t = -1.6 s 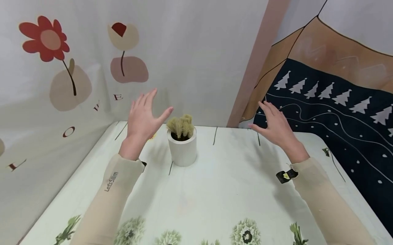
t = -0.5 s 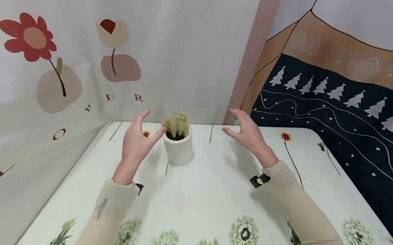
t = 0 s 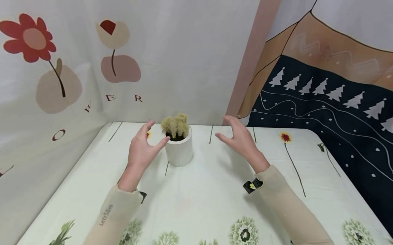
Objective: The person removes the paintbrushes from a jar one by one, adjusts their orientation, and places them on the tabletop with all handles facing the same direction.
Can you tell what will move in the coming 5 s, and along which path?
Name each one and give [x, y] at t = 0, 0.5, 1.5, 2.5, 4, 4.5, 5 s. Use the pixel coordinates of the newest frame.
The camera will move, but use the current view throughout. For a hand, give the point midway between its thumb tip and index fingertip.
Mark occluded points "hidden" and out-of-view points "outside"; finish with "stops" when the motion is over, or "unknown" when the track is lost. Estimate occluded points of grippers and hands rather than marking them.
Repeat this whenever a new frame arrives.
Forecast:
narrow orange-handled paintbrush: hidden hidden hidden [185, 128] [199, 107] [209, 113] [208, 130]
left hand: [155, 129] [161, 136] [162, 136] unknown
right hand: [214, 125] [205, 128] [184, 131] [180, 125] [204, 85] [213, 94] [210, 109]

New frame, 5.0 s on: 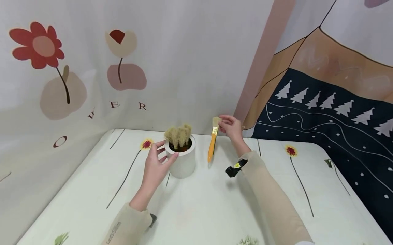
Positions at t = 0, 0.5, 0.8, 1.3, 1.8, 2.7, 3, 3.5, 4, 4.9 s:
narrow orange-handled paintbrush: [213, 140] [211, 147] [211, 150] [211, 157] stops
narrow orange-handled paintbrush: hidden hidden hidden hidden hidden [179, 142] [180, 142] [183, 135] [204, 124] [223, 131]
right hand: [214, 119] [210, 132] [209, 136] [211, 135] [202, 132] [174, 141] [176, 137] [188, 114] [208, 100] [224, 113]

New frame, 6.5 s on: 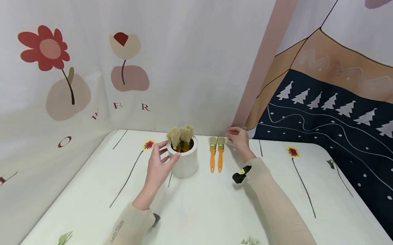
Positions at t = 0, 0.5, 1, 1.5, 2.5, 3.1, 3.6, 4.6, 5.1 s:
medium orange-handled paintbrush: hidden hidden hidden hidden hidden [186, 136] [186, 138] [205, 117] [221, 119]
right hand: [222, 132] [209, 127] [191, 134] [185, 137] [183, 137] [183, 134] [184, 129] [208, 99] [224, 102]

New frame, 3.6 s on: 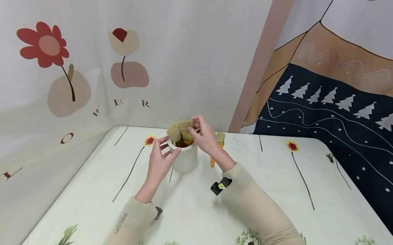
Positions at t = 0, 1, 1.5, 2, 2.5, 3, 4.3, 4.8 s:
medium orange-handled paintbrush: [187, 133] [206, 114] [222, 115] [233, 130] [232, 141] [232, 145] [232, 150] [231, 151]
right hand: [184, 125] [208, 95] [223, 98] [231, 112] [231, 124] [230, 131] [227, 135] [233, 132]

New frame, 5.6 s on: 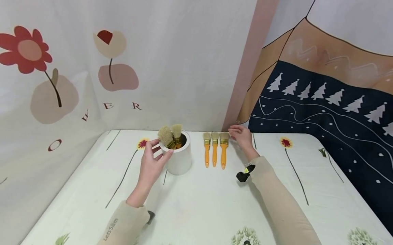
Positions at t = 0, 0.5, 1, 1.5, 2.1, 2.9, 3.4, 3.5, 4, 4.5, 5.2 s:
wide orange-handled paintbrush: hidden hidden hidden hidden hidden [170, 140] [171, 140] [172, 139] [176, 133] [186, 116] [208, 107]
right hand: [225, 129] [223, 131] [217, 133] [198, 131] [165, 137] [165, 142] [165, 136] [166, 135] [171, 124] [184, 104] [208, 92]

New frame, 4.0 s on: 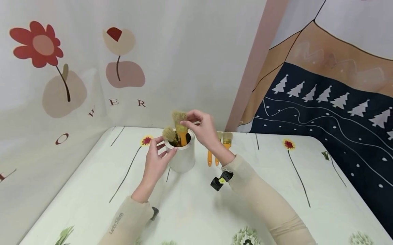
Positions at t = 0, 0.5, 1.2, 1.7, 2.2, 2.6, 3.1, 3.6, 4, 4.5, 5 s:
wide orange-handled paintbrush: [182, 131] [193, 115] [215, 106] [225, 111] [232, 116] [235, 122] [239, 128] [241, 136] [241, 139] [240, 143] [239, 146]
right hand: [176, 122] [191, 102] [215, 92] [226, 96] [233, 102] [236, 108] [240, 116] [242, 122] [242, 126] [240, 132] [239, 133]

